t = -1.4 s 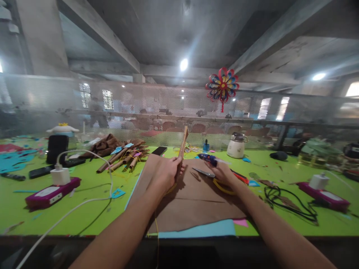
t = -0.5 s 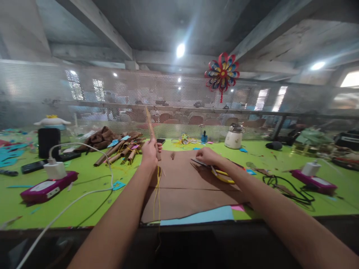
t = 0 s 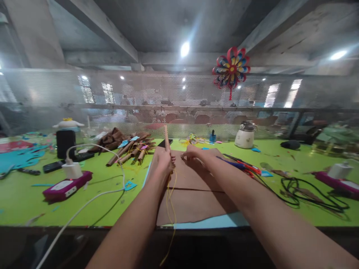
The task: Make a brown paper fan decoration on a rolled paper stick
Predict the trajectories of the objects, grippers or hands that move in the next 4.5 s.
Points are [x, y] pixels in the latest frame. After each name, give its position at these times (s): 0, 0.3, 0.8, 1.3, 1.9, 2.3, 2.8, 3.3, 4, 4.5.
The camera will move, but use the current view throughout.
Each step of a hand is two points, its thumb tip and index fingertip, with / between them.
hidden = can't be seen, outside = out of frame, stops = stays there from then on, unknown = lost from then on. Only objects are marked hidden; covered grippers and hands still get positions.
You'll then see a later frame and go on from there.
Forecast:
rolled brown paper stick with fan top: [168, 148] [171, 148] [188, 144] [202, 148] [202, 149] [200, 147] [201, 147] [201, 147] stops
small pleated brown paper fan: [183, 157] [187, 153] [200, 142] [211, 139] [209, 140] [205, 141] [205, 142] [204, 142] [204, 142] [200, 142]
left hand: [170, 149]/[171, 151] [173, 151]/[174, 153] [190, 151]/[190, 153] [202, 153]/[203, 159] [202, 151]/[200, 162] [199, 151]/[197, 163] [201, 153]/[198, 162] [201, 152]/[199, 162] [200, 151]/[198, 163] [196, 151]/[197, 160]

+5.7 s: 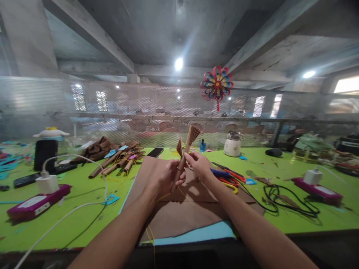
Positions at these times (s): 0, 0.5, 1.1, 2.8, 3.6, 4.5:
left hand: [180, 162]/[187, 168] [184, 170]/[187, 171] [188, 165]/[188, 167] [190, 161]/[192, 162] [189, 162]/[191, 164] [188, 162]/[189, 165]

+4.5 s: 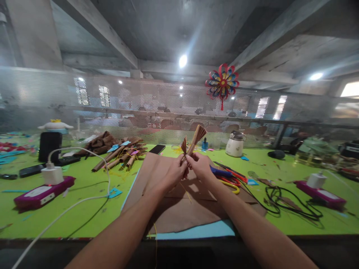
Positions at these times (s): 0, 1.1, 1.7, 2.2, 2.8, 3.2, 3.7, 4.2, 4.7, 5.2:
rolled brown paper stick with fan top: [190, 152] [189, 151] [179, 154] [178, 151] [175, 153] [167, 151] [173, 153] [174, 149] [181, 150] [182, 150]
blue hot glue gun: [222, 173] [222, 173] [222, 173] [222, 173] [222, 173] [222, 173] [214, 172] [217, 149] [208, 151] [207, 152]
small pleated brown paper fan: [184, 146] [184, 146] [174, 145] [172, 146] [170, 147] [160, 148] [167, 146] [170, 143] hidden hidden
left hand: [191, 160]/[192, 163] [193, 160]/[190, 157] [185, 159]/[184, 161] [182, 156]/[183, 159] [180, 157]/[179, 160] [173, 156]/[171, 159] [177, 156]/[176, 159] [180, 154]/[179, 157] [183, 157]/[186, 162] [184, 157]/[185, 162]
right hand: [187, 156]/[188, 159] [189, 151]/[189, 158] [202, 158]/[202, 162] [197, 176]/[197, 172] [194, 165]/[197, 169] [209, 156]/[211, 162] [224, 178]/[216, 177] [218, 156]/[213, 155] [209, 154]/[205, 162] [207, 155]/[205, 163]

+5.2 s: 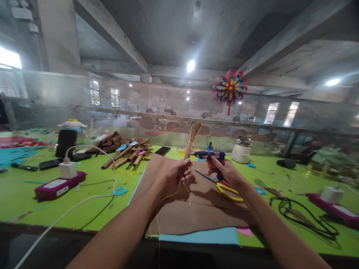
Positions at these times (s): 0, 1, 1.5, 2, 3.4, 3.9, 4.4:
rolled brown paper stick with fan top: [188, 152] [188, 153] [188, 153] [189, 152] [178, 154] [178, 155] [186, 153]
blue hot glue gun: [213, 156] [212, 156] [213, 156] [214, 156] hidden hidden [229, 181]
small pleated brown paper fan: hidden hidden hidden hidden [173, 147] [173, 147] [182, 146]
small pleated brown paper fan: [193, 178] [193, 178] [193, 178] [193, 178] hidden [188, 164] hidden
left hand: [189, 160]/[190, 165] [189, 161]/[190, 166] [190, 161]/[190, 166] [189, 160]/[191, 166] [185, 158]/[182, 161] [186, 160]/[184, 163] [194, 164]/[193, 166]
right hand: [212, 159]/[210, 167] [212, 158]/[212, 169] [212, 158]/[212, 168] [213, 159]/[211, 167] [195, 177]/[199, 177] [192, 172]/[193, 177] unknown

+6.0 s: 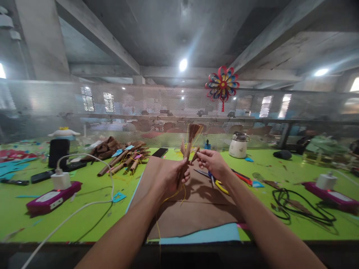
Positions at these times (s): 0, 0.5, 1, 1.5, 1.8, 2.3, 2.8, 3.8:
small pleated brown paper fan: [195, 155] [197, 154] [198, 152] [199, 152] [199, 152] [198, 151] [199, 153] [203, 150]

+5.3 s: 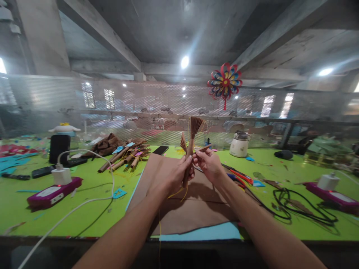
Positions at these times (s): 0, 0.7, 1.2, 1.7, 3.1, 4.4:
small pleated brown paper fan: [204, 149] [204, 148] [204, 148] [204, 148] [204, 149] [194, 144]

